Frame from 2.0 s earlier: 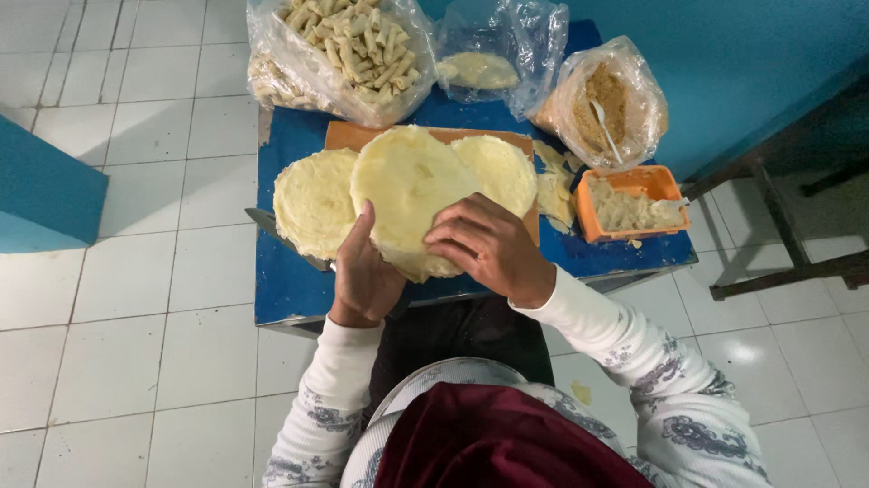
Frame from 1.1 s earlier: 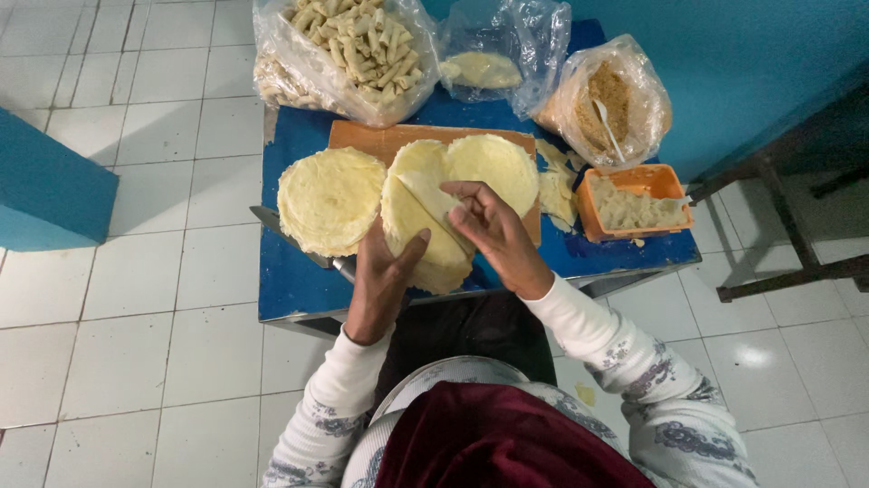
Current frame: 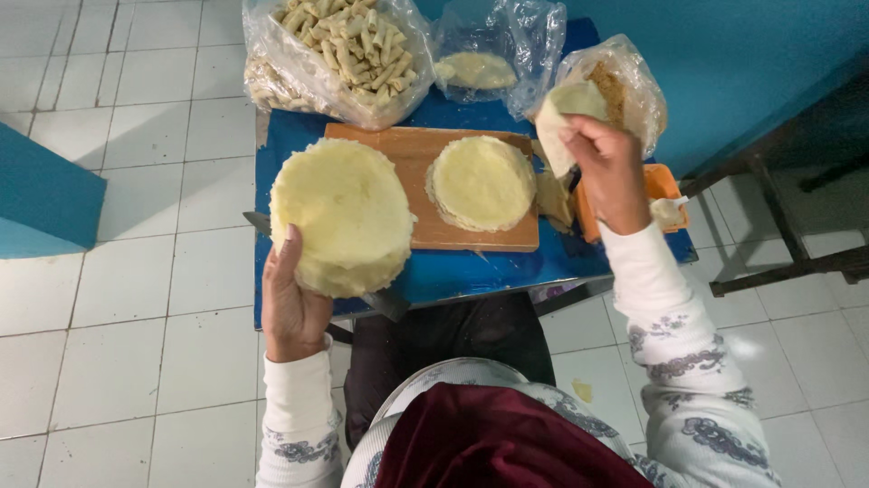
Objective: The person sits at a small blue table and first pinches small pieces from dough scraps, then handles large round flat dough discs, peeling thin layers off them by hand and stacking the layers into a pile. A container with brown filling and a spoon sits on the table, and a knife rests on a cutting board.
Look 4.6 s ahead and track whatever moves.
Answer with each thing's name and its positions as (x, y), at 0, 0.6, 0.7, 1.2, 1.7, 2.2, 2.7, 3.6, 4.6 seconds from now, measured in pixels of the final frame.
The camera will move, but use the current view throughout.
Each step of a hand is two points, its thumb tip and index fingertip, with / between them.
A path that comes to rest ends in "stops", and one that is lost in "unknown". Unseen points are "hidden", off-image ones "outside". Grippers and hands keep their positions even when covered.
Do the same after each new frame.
stack of round yellow dough discs: (342, 217) (363, 202) (376, 199) (403, 210) (407, 213) (411, 215) (403, 219) (342, 205) (390, 196)
thin round dough sheet: (565, 122) (484, 178) (485, 178) (485, 178) (485, 178) (485, 178) (485, 178) (485, 178) hidden
thin round dough sheet: (342, 207) (362, 192) (375, 190) (402, 179) (417, 185) (420, 186) (429, 198) (564, 120) (485, 180)
thin round dough sheet: hidden hidden hidden hidden hidden hidden hidden (342, 200) (395, 175)
left hand: (288, 229)/(308, 200) (312, 229)/(331, 197) (327, 225)/(346, 194) (369, 225)/(391, 203) (419, 241)/(407, 203) (403, 239)/(404, 209) (398, 245)/(395, 209) (309, 238)/(310, 208) (369, 227)/(378, 196)
right hand: (565, 139)/(557, 130) (477, 225)/(469, 196) (472, 221)/(463, 192) (426, 223)/(422, 216) (428, 232)/(427, 233) (458, 204)/(452, 208) (440, 202)/(422, 189) (568, 133)/(559, 123) (404, 231)/(409, 215)

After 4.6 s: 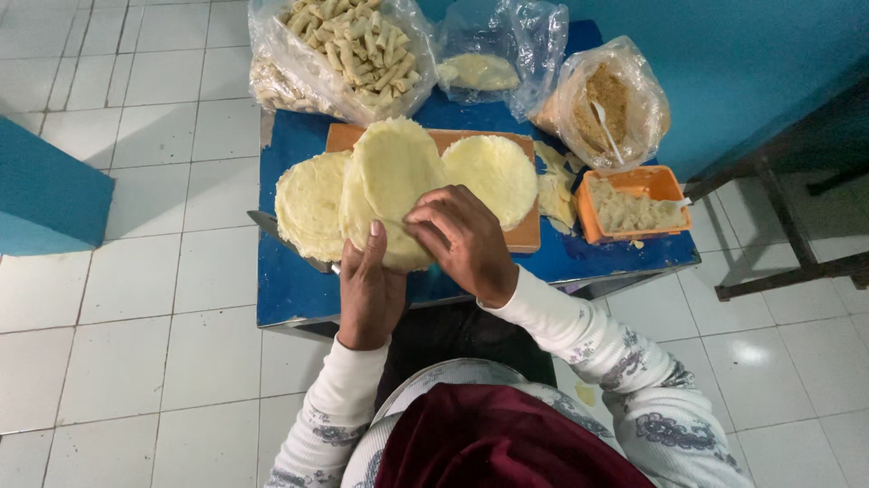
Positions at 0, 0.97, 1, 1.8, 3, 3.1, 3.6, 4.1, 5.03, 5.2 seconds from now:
stack of round yellow dough discs: (392, 197) (399, 208) (400, 207) (336, 227) (403, 206) (409, 214) (399, 217) (415, 214) stops
thin round dough sheet: (398, 176) (418, 192) (418, 191) (558, 160) (490, 180) stops
thin round dough sheet: hidden hidden hidden (342, 221) (411, 182) (426, 179) (440, 188) (439, 193) (436, 217) (430, 216)
left hand: (372, 228)/(381, 196) (403, 230)/(387, 204) (406, 229)/(388, 204) (297, 234)/(299, 205) (374, 231)/(390, 202) (370, 231)/(388, 205) (354, 234)/(373, 206) (431, 245)/(421, 218) (407, 251)/(394, 219) (417, 249)/(405, 221)
right hand: (407, 231)/(412, 215) (410, 225)/(417, 185) (415, 220)/(417, 185) (591, 150)/(584, 140) (419, 227)/(420, 214) (439, 212)/(440, 204) (478, 194)/(472, 199) (444, 231)/(437, 233) (470, 206)/(449, 200) (461, 222)/(440, 213)

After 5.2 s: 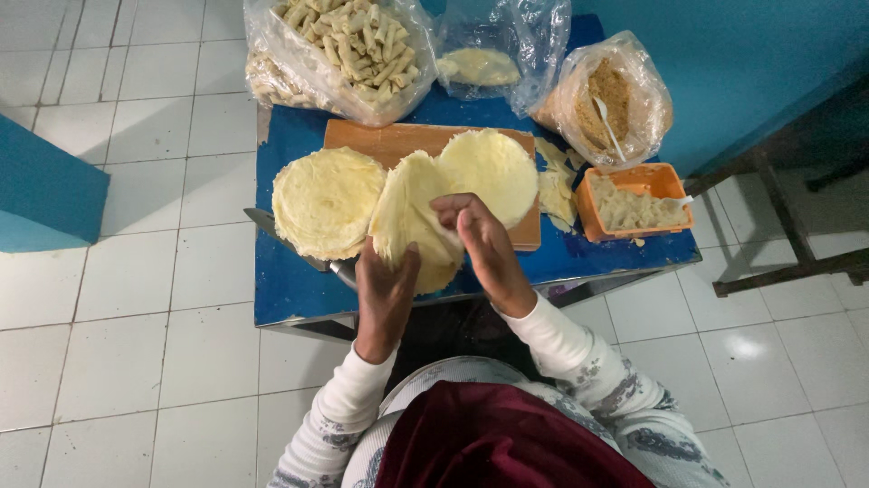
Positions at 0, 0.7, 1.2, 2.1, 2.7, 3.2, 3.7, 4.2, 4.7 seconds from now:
stack of round yellow dough discs: (411, 217) (408, 217) (394, 227) (328, 219) (351, 215) (404, 218) (356, 221) (319, 225) (321, 229)
thin round dough sheet: (429, 213) (428, 213) (427, 217) (601, 104) (487, 171) (487, 176) (487, 176) (487, 176) hidden
thin round dough sheet: hidden hidden hidden (331, 208) (354, 202) (416, 187) (523, 157) (538, 129) (488, 177)
thin round dough sheet: hidden hidden hidden hidden hidden hidden (357, 218) (319, 221) (321, 225)
left hand: (416, 246)/(403, 217) (413, 247)/(389, 208) (390, 246)/(378, 218) (300, 239)/(283, 203) (323, 229)/(320, 201) (382, 239)/(386, 214) (310, 234)/(326, 212) (267, 246)/(277, 215) (267, 251)/(277, 217)
right hand: (461, 218)/(439, 209) (443, 223)/(441, 217) (465, 218)/(444, 202) (613, 105)/(604, 98) (471, 216)/(464, 186) (449, 208)/(447, 204) (584, 151)/(568, 135) (595, 95)/(584, 91) (484, 203)/(464, 186)

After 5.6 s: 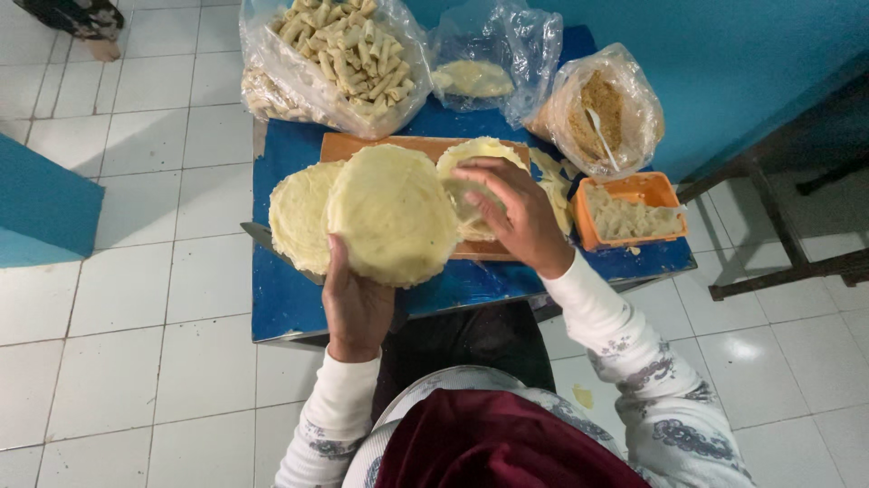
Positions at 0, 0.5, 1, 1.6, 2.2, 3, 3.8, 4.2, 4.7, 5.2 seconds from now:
stack of round yellow dough discs: (391, 214) (404, 205) (410, 218) (390, 220) (333, 216) (375, 196) (416, 204) (412, 200) (424, 208) (421, 211)
thin round dough sheet: (391, 210) (403, 191) (413, 194) (447, 205) (479, 184) stops
thin round dough sheet: hidden hidden hidden hidden (333, 211) (375, 192) (419, 195) (414, 195) (428, 198) (431, 198)
left hand: (329, 239)/(358, 207) (361, 227)/(391, 197) (402, 236)/(401, 207) (355, 228)/(369, 199) (278, 236)/(305, 203) (310, 219)/(345, 181) (411, 237)/(416, 195) (431, 250)/(427, 206) (432, 252)/(429, 213) (423, 247)/(425, 214)
right hand: (459, 207)/(453, 175) (421, 233)/(423, 228) (445, 207)/(442, 212) (491, 197)/(473, 187) (491, 209)/(472, 187) (452, 211)/(444, 169) (439, 230)/(430, 235) (416, 252)/(427, 231) (429, 238)/(429, 239) (433, 232)/(436, 238)

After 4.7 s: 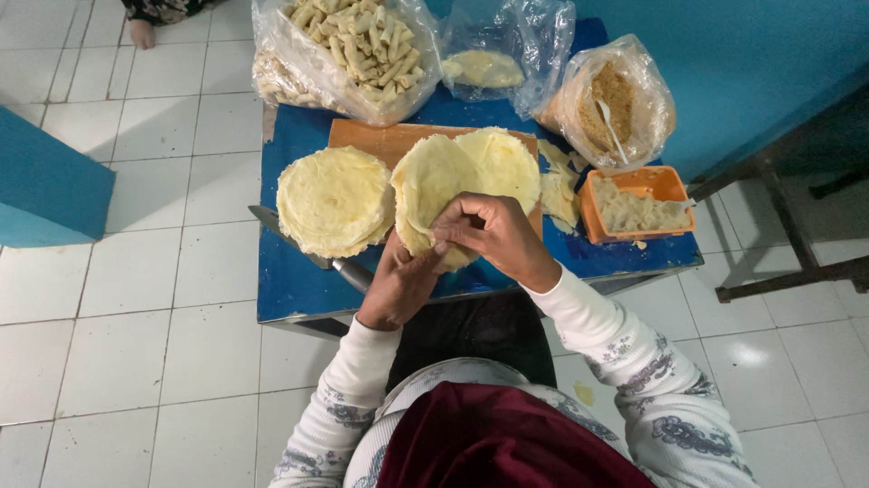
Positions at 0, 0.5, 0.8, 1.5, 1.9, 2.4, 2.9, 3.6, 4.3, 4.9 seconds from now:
stack of round yellow dough discs: (434, 199) (432, 202) (421, 205) (414, 206) (398, 216) (340, 208) (341, 206) (403, 174) (418, 179) (410, 189)
thin round dough sheet: (439, 188) (442, 189) (448, 196) (447, 199) (473, 208) (559, 107) (492, 174) (499, 155) stops
thin round dough sheet: hidden hidden hidden hidden hidden (342, 202) (344, 199) (406, 162) (429, 163) (443, 184)
left hand: (441, 243)/(440, 204) (432, 238)/(435, 205) (401, 225)/(409, 198) (396, 224)/(407, 199) (361, 223)/(373, 195) (278, 224)/(305, 189) (271, 229)/(307, 190) (363, 193)/(404, 161) (418, 205)/(430, 180) (400, 216)/(407, 184)
right hand: (439, 230)/(439, 231) (443, 223)/(446, 229) (481, 190)/(475, 198) (476, 200)/(467, 205) (518, 205)/(509, 195) (549, 149)/(537, 135) (482, 223)/(471, 195) (408, 224)/(417, 199) (432, 200)/(434, 201) (480, 184)/(451, 174)

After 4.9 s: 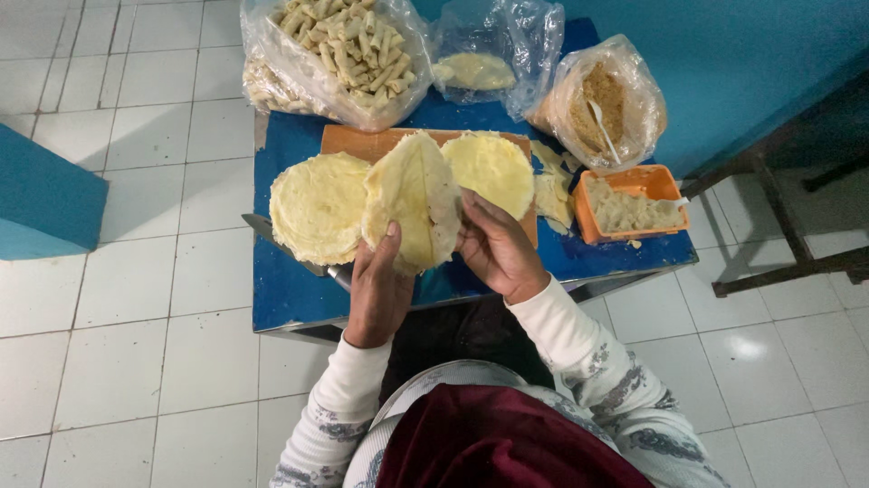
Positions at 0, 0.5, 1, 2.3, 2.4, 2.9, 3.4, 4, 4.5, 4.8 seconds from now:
stack of round yellow dough discs: (403, 203) (403, 211) (379, 209) (349, 205) (342, 206) (356, 208) (359, 213) (366, 210) (371, 217) (379, 232)
thin round dough sheet: (434, 199) (455, 207) (488, 209) (437, 182) stops
thin round dough sheet: hidden hidden (381, 205) (348, 200) (341, 199) (361, 190) (367, 196) (379, 194) (377, 201) (398, 218)
left hand: (394, 231)/(400, 198) (377, 228)/(387, 198) (326, 230)/(343, 199) (299, 223)/(344, 187) (294, 226)/(339, 187) (345, 249)/(357, 205) (357, 252)/(364, 211) (363, 250)/(367, 207) (366, 254)/(372, 220) (360, 266)/(373, 229)
right hand: (471, 196)/(443, 187) (485, 201)/(470, 192) (546, 196)/(534, 185) (351, 262)/(353, 229) (351, 258)/(357, 236) (383, 241)/(380, 241) (379, 247)/(381, 242) (405, 211)/(402, 218) (373, 232)/(381, 202) (407, 213)/(405, 213)

